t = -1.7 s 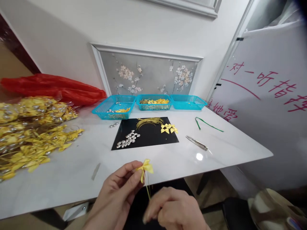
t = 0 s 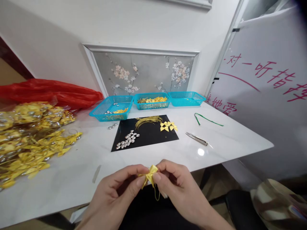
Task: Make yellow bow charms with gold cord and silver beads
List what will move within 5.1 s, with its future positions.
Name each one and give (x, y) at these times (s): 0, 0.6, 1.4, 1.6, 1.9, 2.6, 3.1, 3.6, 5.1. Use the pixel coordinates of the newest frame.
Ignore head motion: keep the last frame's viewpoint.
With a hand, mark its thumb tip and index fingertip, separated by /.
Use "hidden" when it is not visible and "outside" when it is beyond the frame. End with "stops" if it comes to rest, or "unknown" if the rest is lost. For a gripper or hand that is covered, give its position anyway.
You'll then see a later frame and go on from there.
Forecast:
yellow ribbon bow: (150, 176) (153, 163) (150, 159) (149, 161) (149, 162) (151, 161) (150, 160) (150, 159) (155, 160)
gold cord: (156, 192) (158, 190) (158, 184) (158, 185) (159, 183) hidden hidden (156, 185) (175, 159)
silver bead: hidden hidden (118, 144) (131, 155) (138, 165) (139, 169) (147, 170) hidden (156, 164)
left hand: (146, 175)/(149, 171) (127, 158)/(130, 154) (121, 145)/(119, 145) (130, 154)/(130, 150) (138, 164)/(138, 161) (139, 171)/(136, 168) (142, 174)/(147, 170) (143, 176)/(154, 167) (144, 160)/(145, 157)
right hand: (152, 173)/(153, 183) (157, 160)/(158, 169) (156, 157)/(155, 164) (156, 155)/(152, 161) (161, 157)/(154, 150) (153, 172)/(143, 178) (152, 169)/(147, 172) (153, 165)/(150, 170) (202, 148)/(198, 151)

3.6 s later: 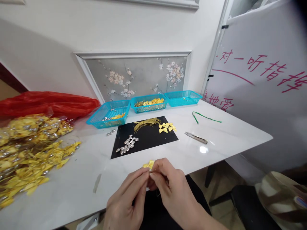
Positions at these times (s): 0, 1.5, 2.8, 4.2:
yellow ribbon bow: (149, 165) (152, 168) (146, 173) (148, 179)
gold cord: (157, 192) (172, 165) hidden (156, 194)
silver bead: hidden (153, 171) (152, 183) (150, 195)
left hand: (144, 183)/(154, 172) (144, 166)/(146, 162) (140, 180)/(133, 171) (140, 187)/(137, 187)
right hand: (153, 171)/(150, 176) (198, 151)/(194, 154) (171, 177)/(156, 181) (167, 184)/(155, 191)

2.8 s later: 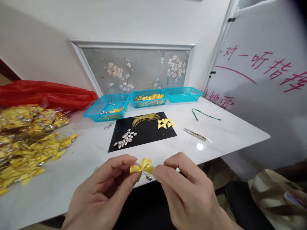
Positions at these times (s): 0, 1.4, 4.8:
yellow ribbon bow: (143, 167) (145, 173) (147, 185)
silver bead: (149, 177) (146, 189) (147, 198)
left hand: (136, 174)/(130, 164) (136, 181)/(133, 181) unknown
right hand: (168, 171)/(153, 175) (163, 178)/(151, 185) (157, 183)/(142, 190)

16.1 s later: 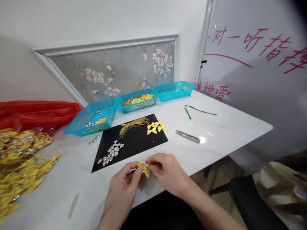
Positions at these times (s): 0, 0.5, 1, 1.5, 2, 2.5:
gold cord: hidden hidden hidden hidden (135, 133) (136, 161)
left hand: (144, 166)/(143, 165) (142, 168)/(147, 165) (125, 152)/(128, 149) (138, 127)/(137, 124) (135, 117)/(134, 119) (128, 150)/(127, 156)
right hand: (150, 167)/(143, 169) (152, 165)/(145, 169) (151, 156)/(145, 154) (160, 150)/(150, 147) (162, 146)/(153, 142) (146, 167)/(141, 154)

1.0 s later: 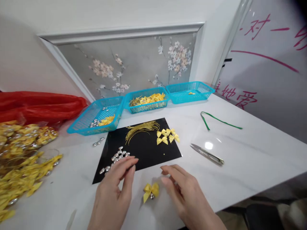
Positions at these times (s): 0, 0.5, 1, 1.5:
gold cord: hidden hidden (145, 142) (152, 198)
left hand: (133, 167)/(136, 161) (148, 132)/(147, 128) (146, 123)/(145, 124) (141, 183)/(139, 186)
right hand: (166, 178)/(157, 171) (177, 173)/(165, 166) (182, 169)/(170, 160) (163, 207)/(159, 189)

